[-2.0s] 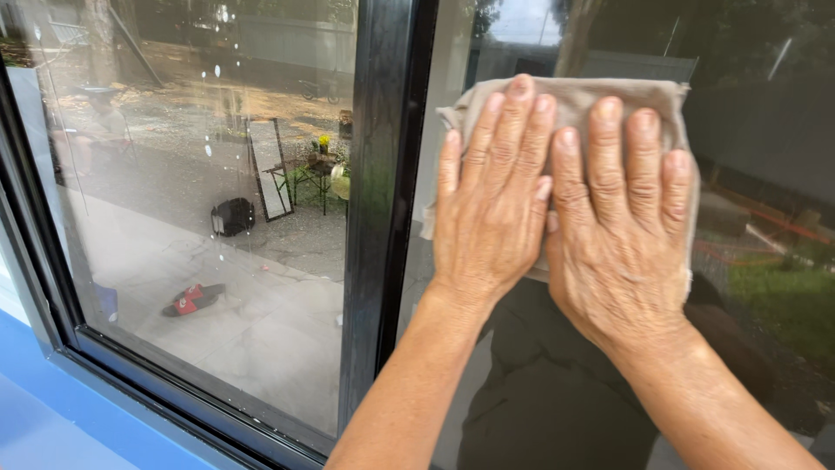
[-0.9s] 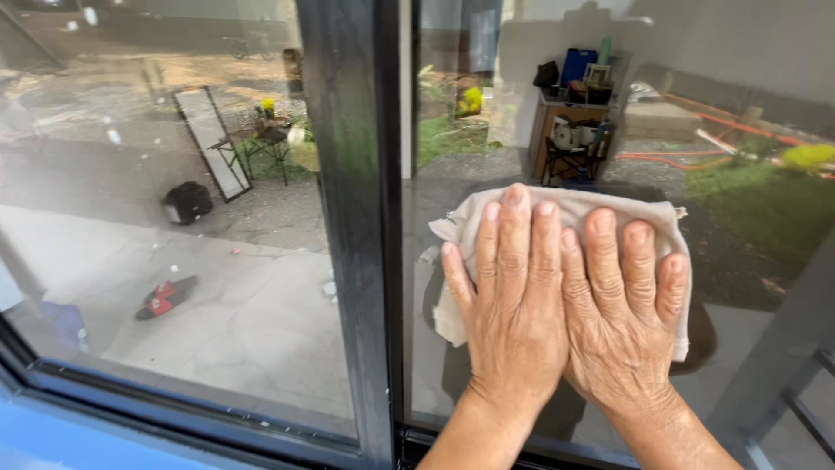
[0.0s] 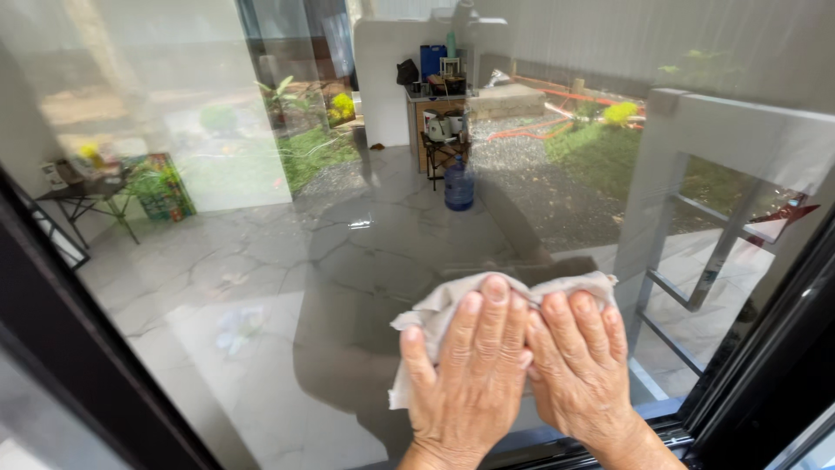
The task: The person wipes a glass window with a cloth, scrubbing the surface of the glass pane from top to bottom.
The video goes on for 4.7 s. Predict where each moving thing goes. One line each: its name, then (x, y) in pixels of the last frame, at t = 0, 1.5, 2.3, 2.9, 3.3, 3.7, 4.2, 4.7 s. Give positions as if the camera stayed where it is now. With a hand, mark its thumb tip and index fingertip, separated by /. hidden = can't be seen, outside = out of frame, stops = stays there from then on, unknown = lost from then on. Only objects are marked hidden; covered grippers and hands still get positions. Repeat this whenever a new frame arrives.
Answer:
beige cleaning cloth: (506, 333) (653, 382) (635, 414) (611, 410) (608, 415) (611, 417) (591, 414) (522, 432)
left hand: (529, 357)/(518, 297) (649, 411)/(678, 384) (622, 445)/(650, 420) (603, 458)/(624, 420) (609, 447)/(613, 413) (587, 442)/(602, 431) (603, 461)/(612, 432) outside/(515, 449)
right hand: (534, 364)/(533, 318) (658, 419)/(682, 385) (634, 439)/(652, 408) (607, 420)/(628, 411) (589, 438)/(615, 415) (597, 458)/(613, 415) (584, 438)/(599, 417) (506, 443)/(525, 436)

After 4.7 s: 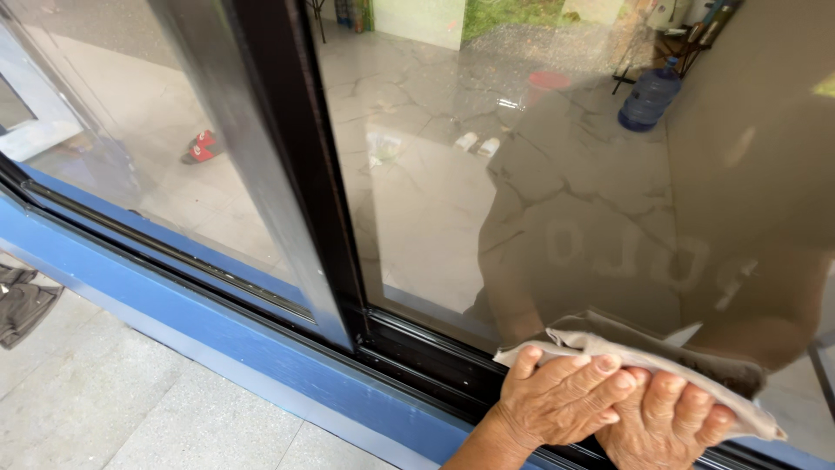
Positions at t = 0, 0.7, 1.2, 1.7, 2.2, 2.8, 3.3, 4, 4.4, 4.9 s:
beige cleaning cloth: (639, 372) (641, 383) (604, 362) (496, 315) (453, 314) outside outside (80, 372) (54, 303) (49, 230)
left hand: (612, 422)/(625, 383) (591, 399)/(606, 392) (572, 373)/(573, 357) (467, 341)/(462, 303) (449, 341)/(435, 288) outside outside outside outside/(11, 278) outside
right hand: (607, 371)/(645, 379) (623, 411)/(645, 390) (575, 375)/(598, 367) (486, 335)/(475, 307) (497, 319)/(477, 319) (432, 455)/(418, 442) (151, 456)/(150, 435) (177, 371)/(181, 349) (142, 280)/(119, 289) (133, 191)/(136, 201)

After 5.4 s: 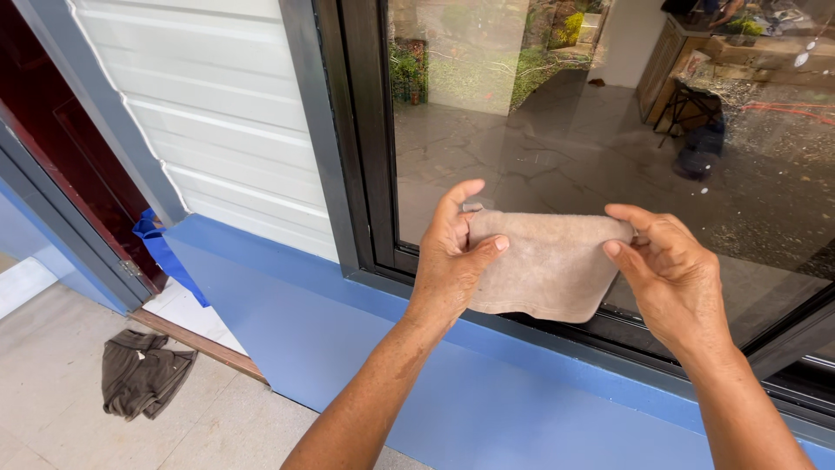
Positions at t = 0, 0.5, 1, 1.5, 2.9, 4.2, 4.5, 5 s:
beige cleaning cloth: (545, 264) (553, 308) (572, 329) (625, 282) (625, 266) (671, 330) (688, 326) (695, 321)
left hand: (502, 242)/(482, 185) (507, 256)/(516, 252) (520, 263)/(515, 255) (587, 265)/(575, 257) (651, 293)/(664, 259) (677, 345)/(694, 323) (688, 353)/(706, 324) (723, 376)/(735, 328)
right hand: (608, 246)/(610, 211) (620, 278)/(612, 279) (636, 292)/(628, 285) (708, 263)/(701, 251) (634, 306)/(653, 296) (672, 348)/(689, 333) (695, 342)/(706, 328) (695, 298)/(708, 278)

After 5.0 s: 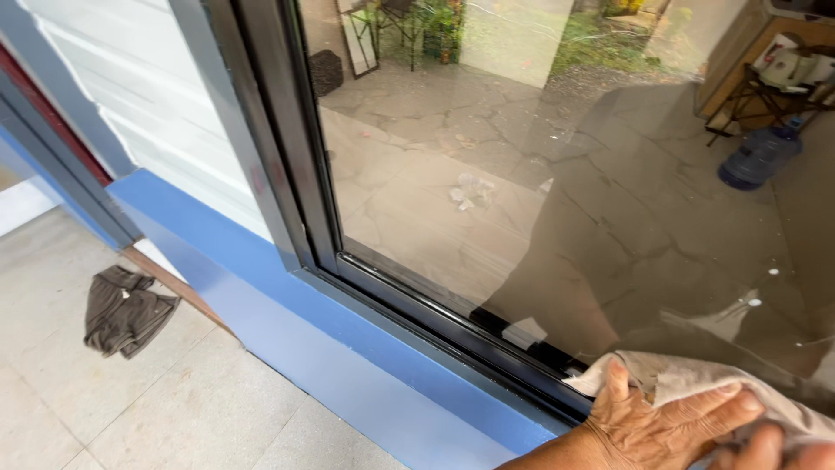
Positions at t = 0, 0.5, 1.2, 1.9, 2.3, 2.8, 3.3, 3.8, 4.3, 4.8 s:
beige cleaning cloth: (705, 398) (674, 380) (663, 377) (642, 351) (623, 347) (612, 333) (616, 334) (612, 334) (531, 298) (435, 245)
left hand: outside/(756, 414) (666, 423)/(689, 366) (646, 395)/(662, 364) (631, 370)/(628, 336) (602, 362)/(603, 325) (601, 356)/(594, 307) (611, 345)/(601, 339) (595, 362)/(589, 314) (516, 322)/(504, 279) (422, 263)/(404, 222)
right hand: (712, 371)/(736, 351) (733, 365)/(736, 371) (647, 394)/(693, 377) (627, 385)/(662, 371) (596, 386)/(647, 349) (619, 344)/(632, 350) (627, 364)/(634, 359) (600, 358)/(632, 330) (518, 328)/(544, 296) (432, 273)/(435, 240)

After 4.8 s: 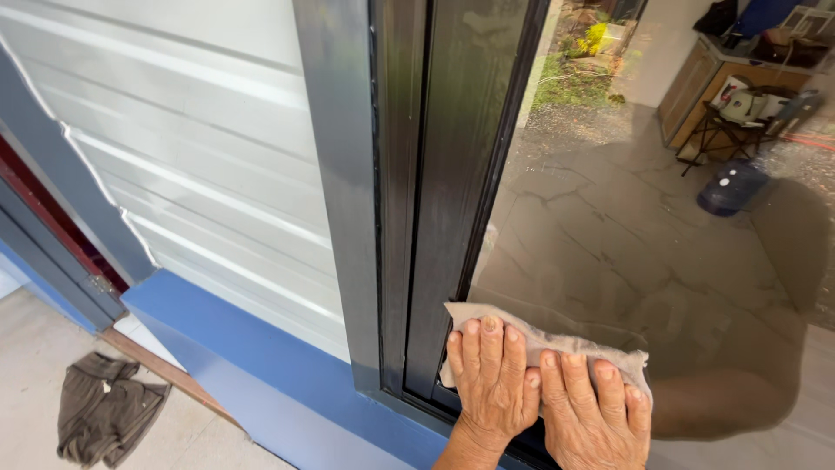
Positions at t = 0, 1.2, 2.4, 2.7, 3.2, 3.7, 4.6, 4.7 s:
beige cleaning cloth: (548, 355) (546, 364) outside outside outside outside outside outside
left hand: (534, 376)/(512, 333) (534, 383)/(522, 342) outside outside outside outside outside outside
right hand: (542, 384)/(549, 351) (567, 390)/(565, 369) outside outside outside outside outside outside

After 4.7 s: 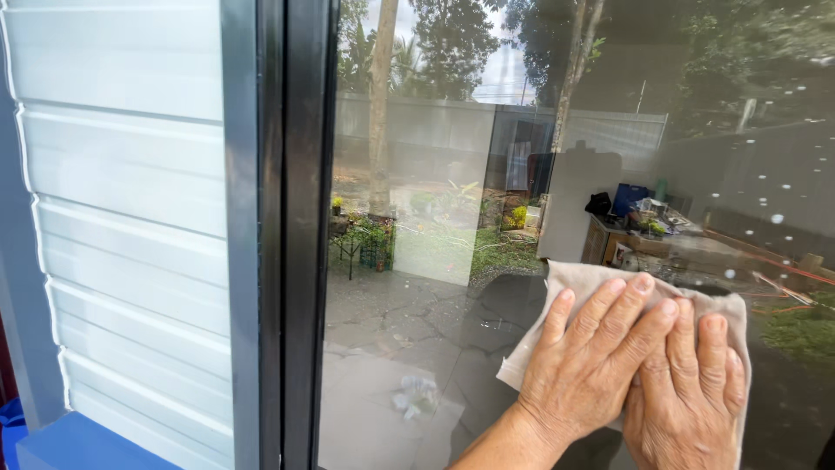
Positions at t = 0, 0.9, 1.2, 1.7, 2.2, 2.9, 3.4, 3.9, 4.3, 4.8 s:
beige cleaning cloth: (626, 339) (586, 323) (546, 298) (415, 240) (410, 235) (469, 227) (515, 236) (547, 234) (695, 227) (776, 193)
left hand: (642, 348)/(666, 304) (586, 339)/(583, 271) (544, 303)/(547, 247) (405, 233)/(398, 184) (425, 235)/(409, 180) (497, 229)/(484, 171) (543, 237)/(533, 171) (579, 237)/(575, 176) (735, 232)/(747, 155) (817, 190)/outside
right hand: (640, 363)/(658, 310) (604, 346)/(611, 291) (545, 323)/(563, 266) (411, 250)/(410, 198) (429, 247)/(412, 200) (501, 246)/(488, 196) (568, 204)/(581, 160) (582, 251)/(580, 208) (741, 246)/(747, 191) (834, 207)/outside

